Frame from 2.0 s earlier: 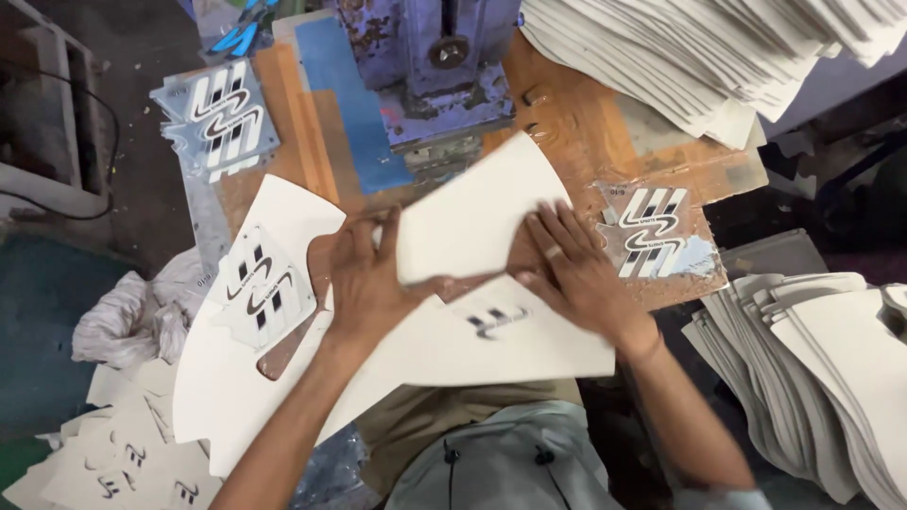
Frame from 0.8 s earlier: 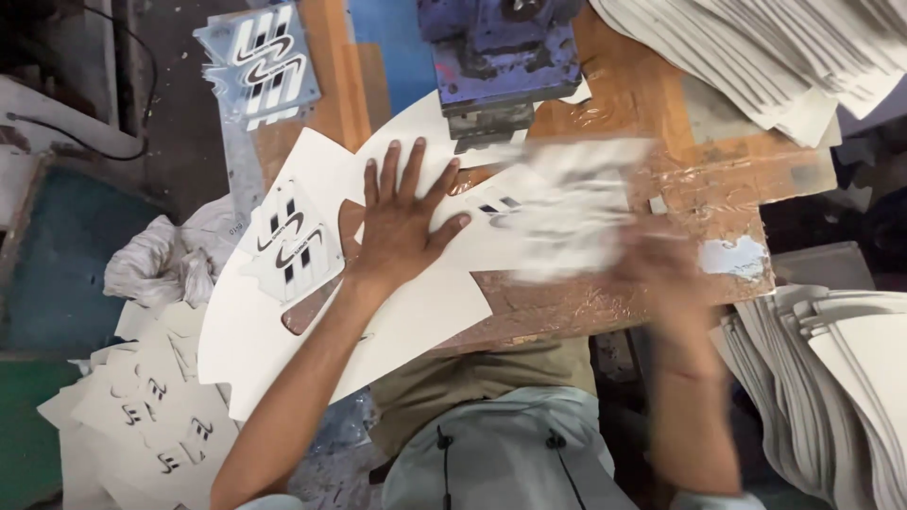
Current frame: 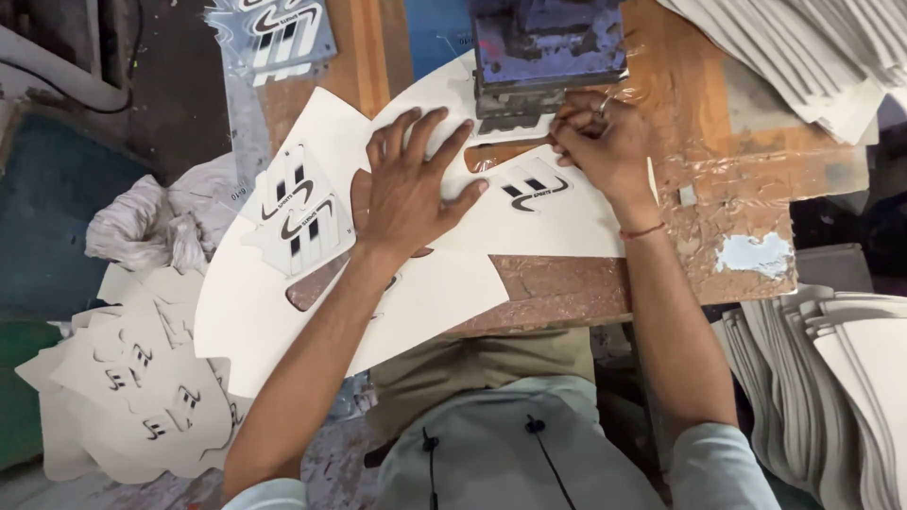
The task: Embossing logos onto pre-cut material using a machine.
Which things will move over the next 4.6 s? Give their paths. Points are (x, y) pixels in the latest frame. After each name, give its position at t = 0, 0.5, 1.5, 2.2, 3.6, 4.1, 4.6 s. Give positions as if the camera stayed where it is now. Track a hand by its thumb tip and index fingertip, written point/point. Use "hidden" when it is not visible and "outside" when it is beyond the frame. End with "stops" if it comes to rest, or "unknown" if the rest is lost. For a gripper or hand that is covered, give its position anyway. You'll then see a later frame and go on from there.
white shoe upper cutout: (281, 312) (281, 312) (339, 353) (315, 337) (111, 373) stops
white shoe upper cutout: (468, 184) (478, 178) (454, 201) (454, 201) (466, 178) (312, 257) (292, 260)
clear logo transfer sheet: (300, 215) (300, 215) (321, 258) (399, 391) (716, 215) (749, 199) (749, 199)
clear logo transfer sheet: (513, 122) (514, 126) (510, 129) (510, 129) (510, 129) (325, 168) (275, 179)
left hand: (483, 186)/(467, 126) (483, 186)/(470, 126) (307, 253)/(262, 240) (403, 393)/(396, 386) (462, 63)/(438, 63) (286, 180)/(261, 180) (350, 196)/(294, 123)
right hand: (560, 124)/(563, 98) (561, 125)/(557, 109) (452, 252)/(444, 235) (382, 307)/(356, 267) (684, 202)/(692, 211) outside unknown

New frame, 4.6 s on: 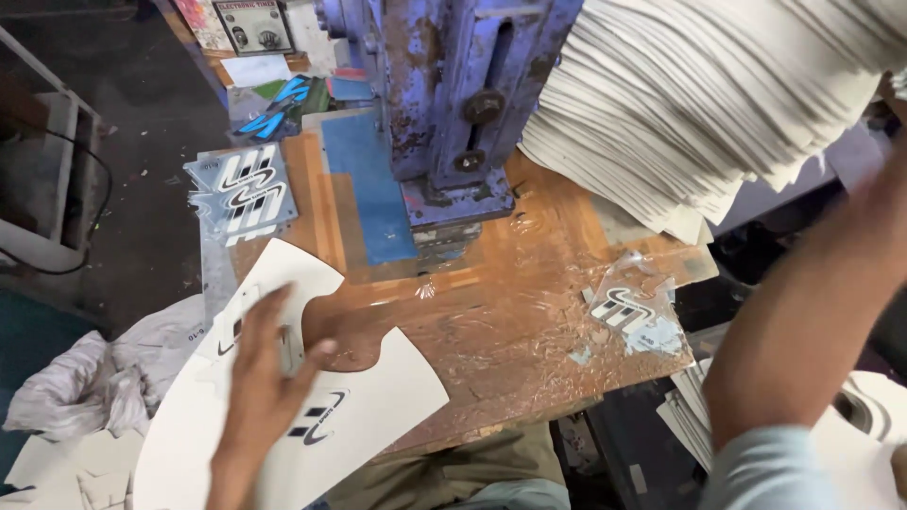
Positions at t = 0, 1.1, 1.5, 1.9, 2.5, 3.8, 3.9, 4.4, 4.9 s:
white shoe upper cutout: (262, 404) (225, 452) stops
clear logo transfer sheet: (628, 302) (628, 302) (628, 302) (572, 348) (454, 251) (445, 259) stops
clear logo transfer sheet: (255, 333) (248, 353) stops
left hand: (321, 339)/(273, 286) (425, 272)/(391, 216) (426, 302)/(401, 261) (426, 322)/(414, 274) (427, 321)/(409, 276) (430, 319)/(399, 263) stops

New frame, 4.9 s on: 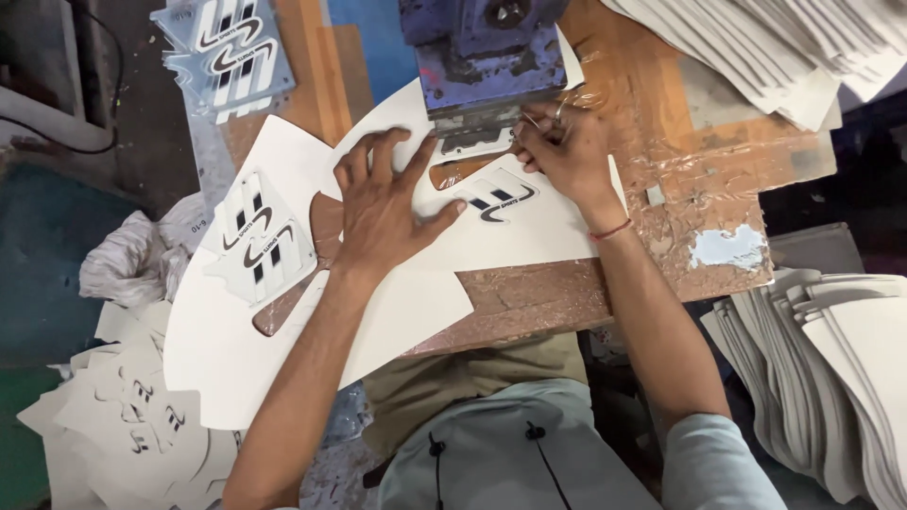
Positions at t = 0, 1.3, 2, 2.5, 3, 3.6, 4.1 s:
white shoe upper cutout: (248, 337) (344, 235) (353, 340) (352, 349) (94, 418) stops
white shoe upper cutout: (437, 198) (440, 190) (440, 190) (440, 190) (440, 190) (431, 218) (262, 320)
clear logo transfer sheet: (478, 139) hidden (478, 139) (478, 139) (478, 139) (445, 135) (248, 233)
clear logo transfer sheet: (259, 241) hidden (310, 493) (648, 228) (692, 175) (718, 197) (718, 197)
left hand: (465, 208)/(432, 141) (349, 253)/(330, 229) (341, 451)/(337, 448) (334, 321)/(247, 250) (144, 283)/(41, 251) (392, 118)/(367, 94) (272, 249)/(205, 208)
right hand: (519, 126)/(519, 110) (437, 315)/(414, 291) (429, 223)/(405, 193) (680, 233)/(674, 218) (635, 186)/(650, 167) unknown

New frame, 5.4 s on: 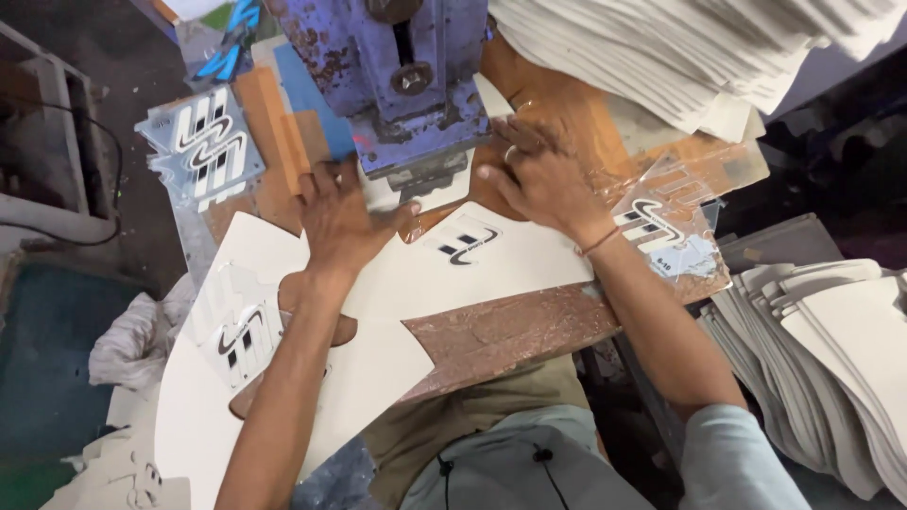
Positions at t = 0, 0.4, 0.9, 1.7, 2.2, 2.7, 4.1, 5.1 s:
white shoe upper cutout: (227, 411) (227, 411) (227, 411) (227, 411) (227, 411) (227, 411) (227, 411) (215, 427)
white shoe upper cutout: (411, 255) (396, 261) (399, 256) (398, 253) (405, 238) (387, 237) (396, 246) (397, 243)
clear logo transfer sheet: (238, 323) (238, 323) (238, 323) (238, 323) (238, 323) (238, 323) (238, 323) (218, 336)
clear logo transfer sheet: (656, 220) (669, 227) (672, 225) (668, 221) (435, 266) (341, 263) (418, 188) (410, 195)
left hand: (414, 212)/(353, 163) (412, 265)/(391, 216) (415, 267)/(392, 216) (423, 267)/(403, 217) (414, 262)/(395, 211) (404, 257)/(382, 208) (412, 250)/(378, 199) (216, 315)/(170, 309)
right hand: (488, 179)/(505, 154) (736, 254)/(733, 255) (711, 266)/(727, 269) (708, 243)/(713, 242) (468, 254)/(465, 224) (407, 245)/(400, 229) (468, 165)/(464, 150) (523, 240)/(521, 228)

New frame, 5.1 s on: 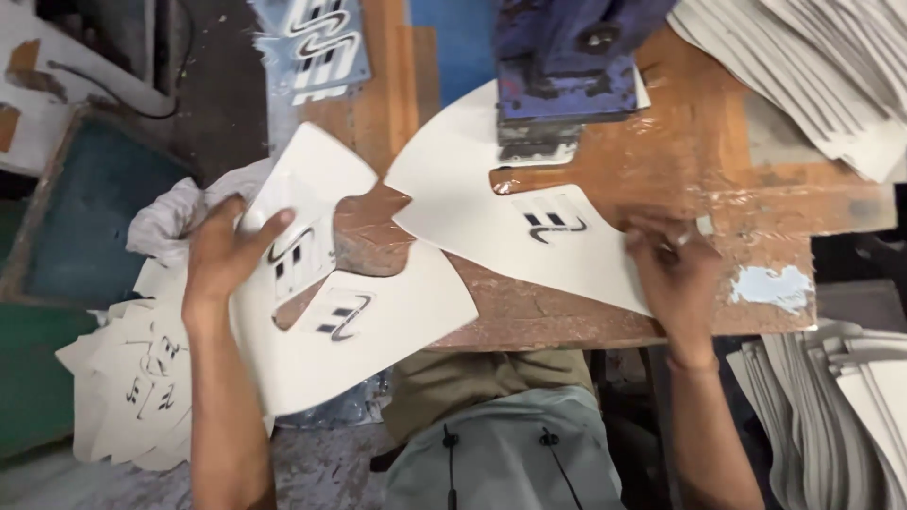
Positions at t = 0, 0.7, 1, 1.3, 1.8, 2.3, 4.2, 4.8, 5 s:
white shoe upper cutout: (291, 326) (389, 320) (385, 321) (257, 373) (161, 370) stops
white shoe upper cutout: (489, 198) (526, 204) (526, 204) (526, 204) (494, 200) (496, 193) (328, 291) (315, 307) (315, 307)
white shoe upper cutout: hidden hidden hidden hidden hidden hidden hidden (515, 282) (494, 210)
clear logo transfer sheet: (295, 241) (455, 245) (709, 362) (472, 411) hidden hidden hidden hidden hidden
clear logo transfer sheet: (539, 147) (539, 147) (539, 147) (539, 147) (539, 147) (539, 147) (330, 233) (329, 219) (329, 219)
clear logo transfer sheet: hidden hidden hidden hidden hidden (328, 32) (782, 239) stops
left hand: (299, 219)/(257, 200) (431, 190)/(450, 185) (444, 226)/(439, 180) (222, 316)/(190, 268) (314, 109)/(238, 41) (327, 76)/(327, 51) (421, 225)/(389, 151) (525, 272)/(493, 172) (509, 187)/(479, 91)
right hand: (634, 231)/(634, 218) (489, 292)/(487, 272) (717, 422)/(693, 362) (490, 450)/(478, 437) (576, 291)/(577, 271) (601, 260)/(606, 256) outside (608, 271)/(638, 215) (580, 190)/(612, 131)

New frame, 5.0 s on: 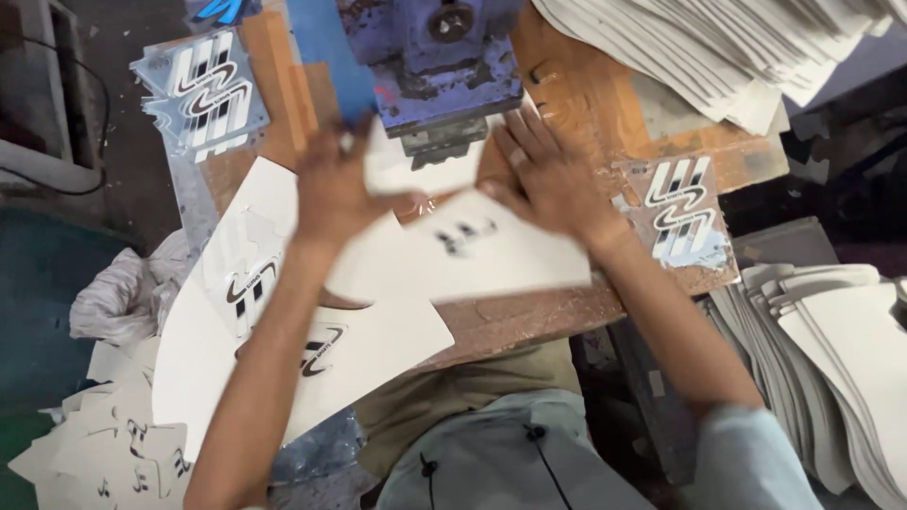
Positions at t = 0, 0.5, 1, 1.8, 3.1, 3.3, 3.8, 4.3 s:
white shoe upper cutout: (241, 368) (241, 368) (241, 368) (241, 368) (241, 368) (241, 368) (229, 363) (321, 342)
white shoe upper cutout: (411, 234) (412, 224) (413, 211) (421, 207) (400, 216) (401, 214) (395, 217) (442, 204)
clear logo transfer sheet: (248, 276) (248, 276) (248, 276) (248, 276) (248, 276) (248, 276) (248, 276) (347, 264)
clear logo transfer sheet: (679, 210) (679, 210) (641, 240) (328, 223) (430, 159) stops
left hand: (421, 208)/(370, 123) (420, 182)/(386, 140) (422, 241)/(412, 185) (403, 228)/(393, 177) (413, 217)/(391, 168) (412, 215)/(391, 166) (255, 244)/(190, 203) (317, 242)/(281, 193)
right hand: (487, 199)/(506, 138) (519, 182)/(535, 151) (688, 247)/(678, 228) (376, 241)/(378, 207) (469, 153)/(474, 138) (469, 148)/(472, 136) (511, 203)/(513, 181) (352, 245)/(342, 216)

